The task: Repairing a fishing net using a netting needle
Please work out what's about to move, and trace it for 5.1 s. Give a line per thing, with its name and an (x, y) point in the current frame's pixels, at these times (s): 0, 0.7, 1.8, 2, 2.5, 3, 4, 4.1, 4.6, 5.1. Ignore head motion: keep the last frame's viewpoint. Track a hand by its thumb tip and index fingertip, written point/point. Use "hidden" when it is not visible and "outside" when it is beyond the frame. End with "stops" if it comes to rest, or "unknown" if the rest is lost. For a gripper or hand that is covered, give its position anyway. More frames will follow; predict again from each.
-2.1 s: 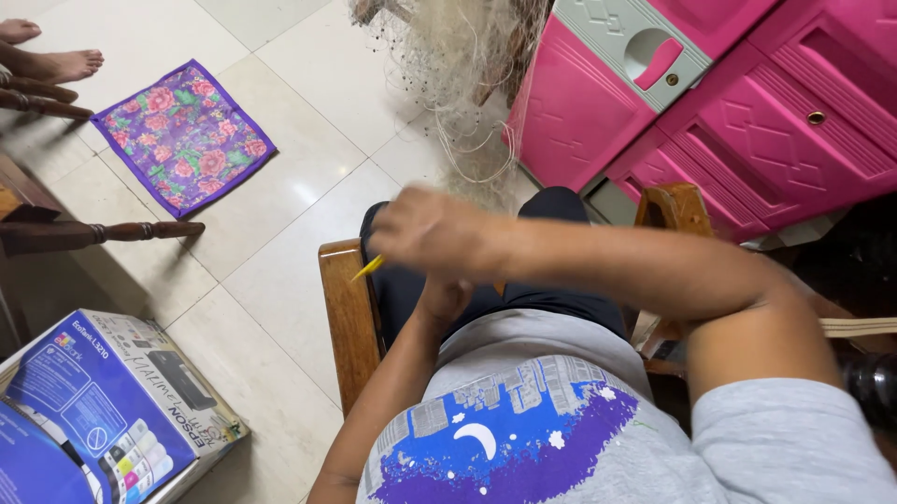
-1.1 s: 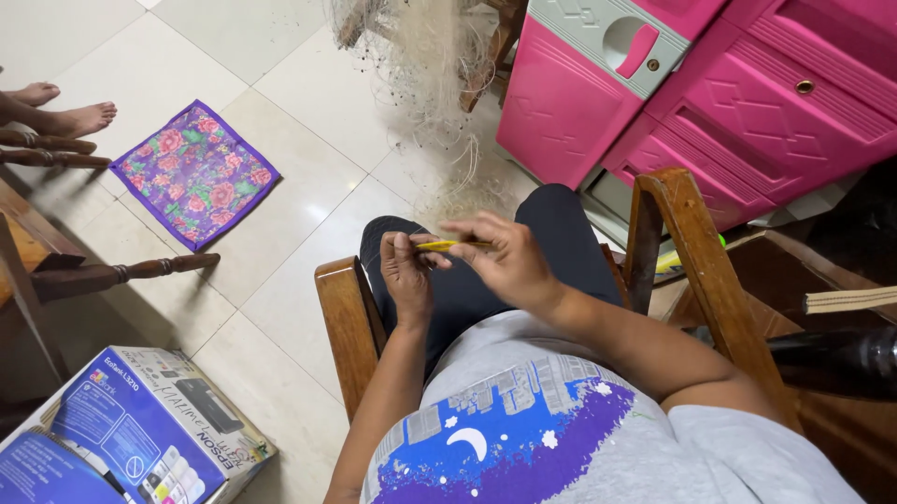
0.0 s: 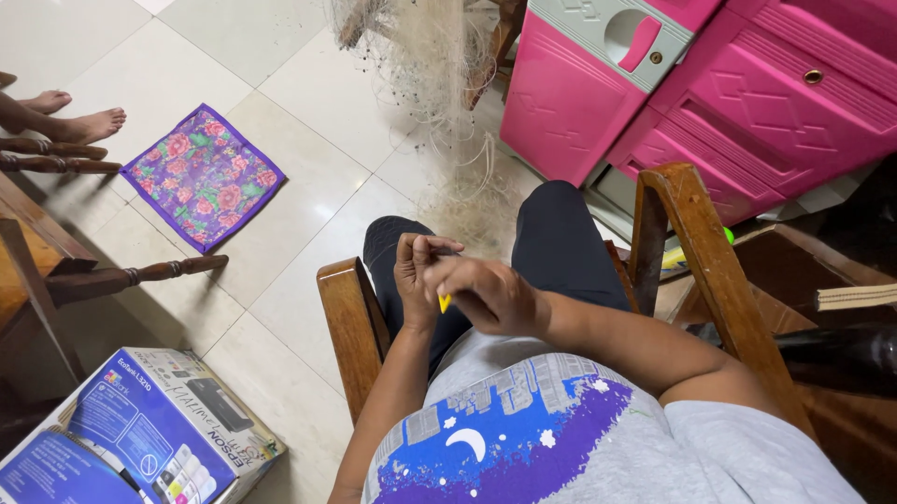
yellow netting needle: (444, 298) hidden (465, 317) (465, 322) (484, 306) (499, 300) (472, 220) (486, 242) (459, 337) (462, 328)
left hand: (419, 236)/(441, 246) (415, 243)/(435, 252) (437, 246)/(421, 253) (434, 245)/(416, 253) (436, 247)/(435, 244) (442, 249)/(452, 244) (442, 243)/(446, 240) (440, 244)/(446, 239) (442, 249)/(447, 240) (440, 250)/(457, 246)
right hand: (439, 301)/(432, 292) (456, 286)/(445, 275) (422, 343)/(394, 291) (425, 355)/(397, 315) (443, 329)/(427, 316) (458, 319)/(450, 309) (443, 224)/(443, 229) (464, 242)/(463, 238) (425, 368)/(412, 362) (423, 374)/(405, 347)

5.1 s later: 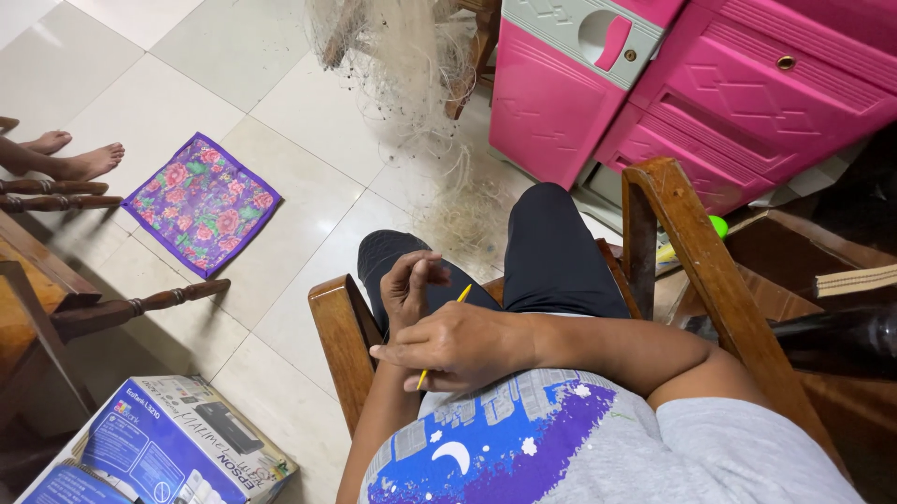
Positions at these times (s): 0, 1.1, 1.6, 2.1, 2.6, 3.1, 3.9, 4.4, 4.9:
yellow netting needle: (443, 337) (439, 235) (451, 264) (482, 318) (464, 313) (490, 223) (455, 233) (448, 244) (475, 248)
left hand: (422, 260)/(439, 254) (415, 258)/(433, 268) (413, 251)/(431, 252) (407, 256)/(426, 251) (402, 253)/(423, 251) (408, 249)/(414, 256) (403, 251)/(409, 252) (403, 251)/(408, 254) (415, 253)/(416, 247)
right hand: (406, 386)/(387, 360) (412, 256)/(404, 246) (455, 274)/(447, 266) (451, 353)/(431, 344) (430, 342)/(406, 325) (448, 234)/(449, 224) (425, 241)/(426, 234) (451, 246)/(452, 242) (473, 253)/(464, 236)

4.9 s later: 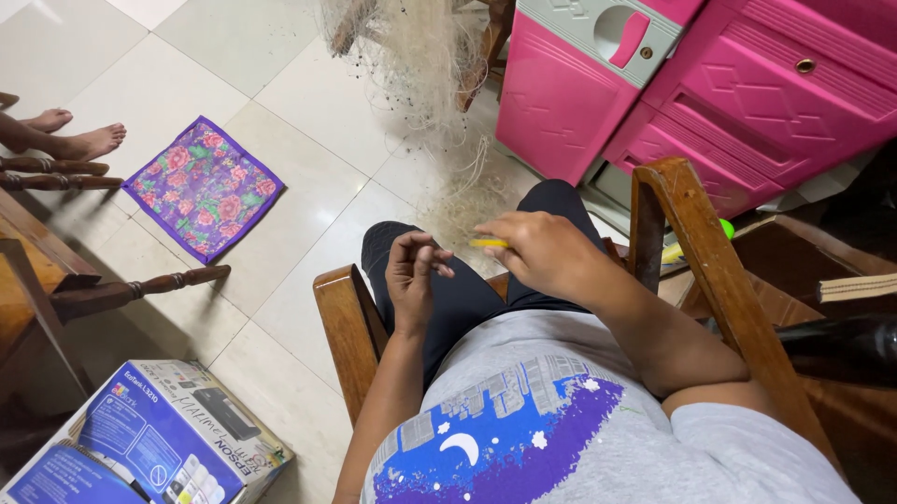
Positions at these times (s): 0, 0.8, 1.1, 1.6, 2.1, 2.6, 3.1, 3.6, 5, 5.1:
yellow netting needle: (489, 244) (470, 225) (478, 234) (476, 230) (381, 203) (369, 198) (384, 219) (395, 237) (334, 90) (344, 91)
translucent white fishing net: (426, 98) (424, 95) (423, 93) (421, 93) (406, 85) (403, 88) (402, 90) (402, 91) (417, 136) (419, 136)
left hand: (426, 246)/(427, 240) (433, 244)/(421, 220) (415, 236)/(415, 230) (383, 240)/(395, 242) (360, 245)/(369, 247) (366, 246)/(374, 252) (370, 247)/(383, 255) (346, 253)/(382, 279) (391, 239)/(369, 229) (402, 241)/(369, 218)
right hand: (487, 248)/(478, 230) (445, 226)/(440, 232) (460, 226)/(457, 231) (457, 223)/(456, 228) (447, 196)/(386, 200) (367, 198)/(377, 211) (388, 226)/(386, 233) (402, 253)/(389, 244) (312, 50)/(310, 45) (322, 49)/(322, 47)

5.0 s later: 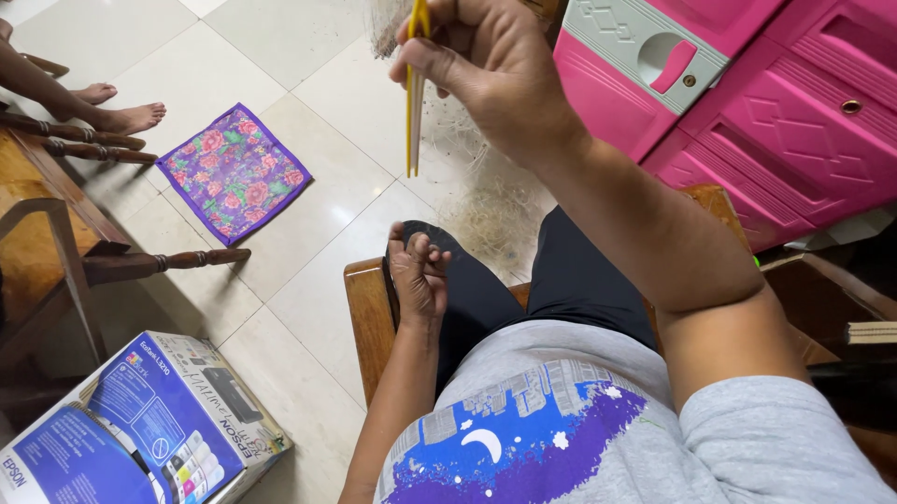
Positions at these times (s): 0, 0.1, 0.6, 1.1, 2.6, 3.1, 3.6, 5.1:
yellow netting needle: (416, 84) (426, 86) (421, 95) (411, 90) (386, 184) (448, 229) (471, 218) (517, 320)
translucent white fishing net: (460, 140) (462, 140) (459, 148) (458, 152) (463, 95) (469, 100) (468, 101) (477, 103)
left hand: (424, 237)/(401, 225) (434, 240)/(403, 215) (423, 245)/(416, 231) (405, 250)/(405, 235) (427, 239)/(432, 238) (426, 239)/(430, 238) (425, 239)/(429, 238) (441, 240)/(456, 248)
right hand: (403, 45)/(402, 40) (414, 45)/(413, 43) (404, 75)/(411, 60) (393, 54)/(396, 51) (403, 183)/(381, 178) (453, 226)/(450, 229) (451, 223)/(448, 228) (486, 314)/(470, 306)

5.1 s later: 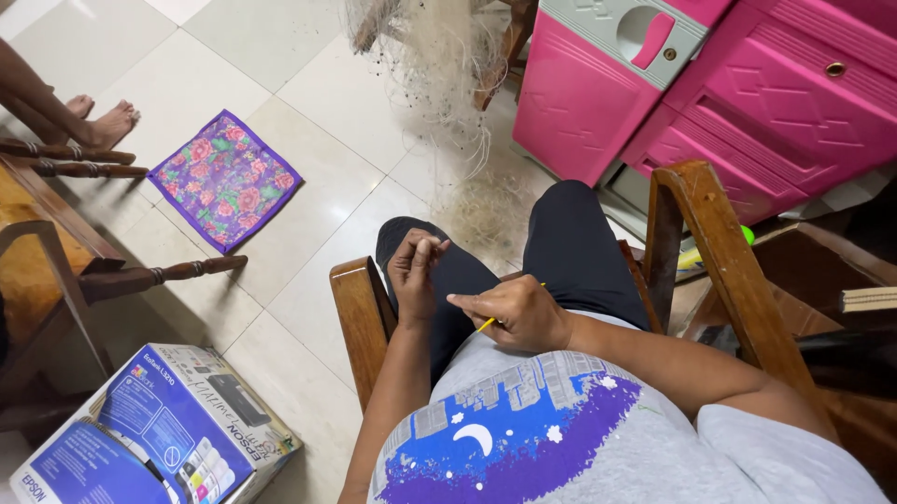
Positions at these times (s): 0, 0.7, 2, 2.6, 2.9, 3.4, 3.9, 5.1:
yellow netting needle: (502, 314) (499, 297) (458, 302) (480, 223) (515, 258) (568, 280) (574, 246) (469, 344)
left hand: (424, 237)/(440, 244) (437, 234)/(441, 238) (424, 238)/(428, 242) (411, 235)/(418, 236) (408, 236)/(416, 233) (420, 240)/(427, 242) (418, 242)/(424, 251) (452, 244)/(452, 219)
right hand: (470, 309)/(454, 302) (478, 287)/(463, 288) (450, 308)/(426, 281) (447, 224)/(450, 226) (457, 276)/(466, 238) (522, 282)/(507, 299) (526, 237)/(503, 249) (434, 378)/(422, 366)

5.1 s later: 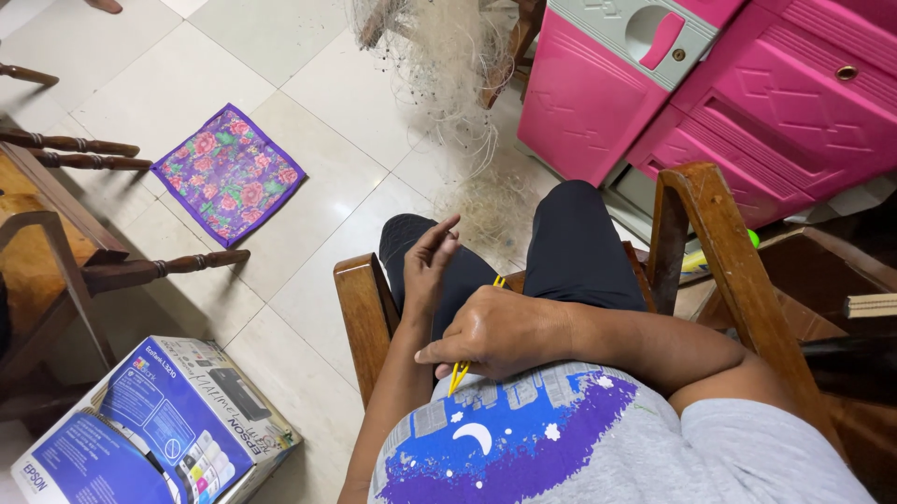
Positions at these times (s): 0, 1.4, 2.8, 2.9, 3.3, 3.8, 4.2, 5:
yellow netting needle: (474, 340) (467, 243) (566, 133) (569, 123) (477, 164) (492, 227) (448, 241) (525, 249)
left hand: (457, 241)/(458, 216) (390, 242)/(473, 236) (451, 255)/(469, 236) (453, 254)/(467, 237) (445, 235)/(463, 247) (430, 238)/(455, 249) (438, 247)/(456, 260) (440, 237)/(469, 248)
right hand: (439, 374)/(426, 361) (462, 242)/(459, 230) (504, 153)/(478, 154) (501, 141)/(475, 140) (447, 185)/(453, 103) (465, 233)/(466, 198) (447, 247)/(446, 214) (523, 250)/(527, 254)

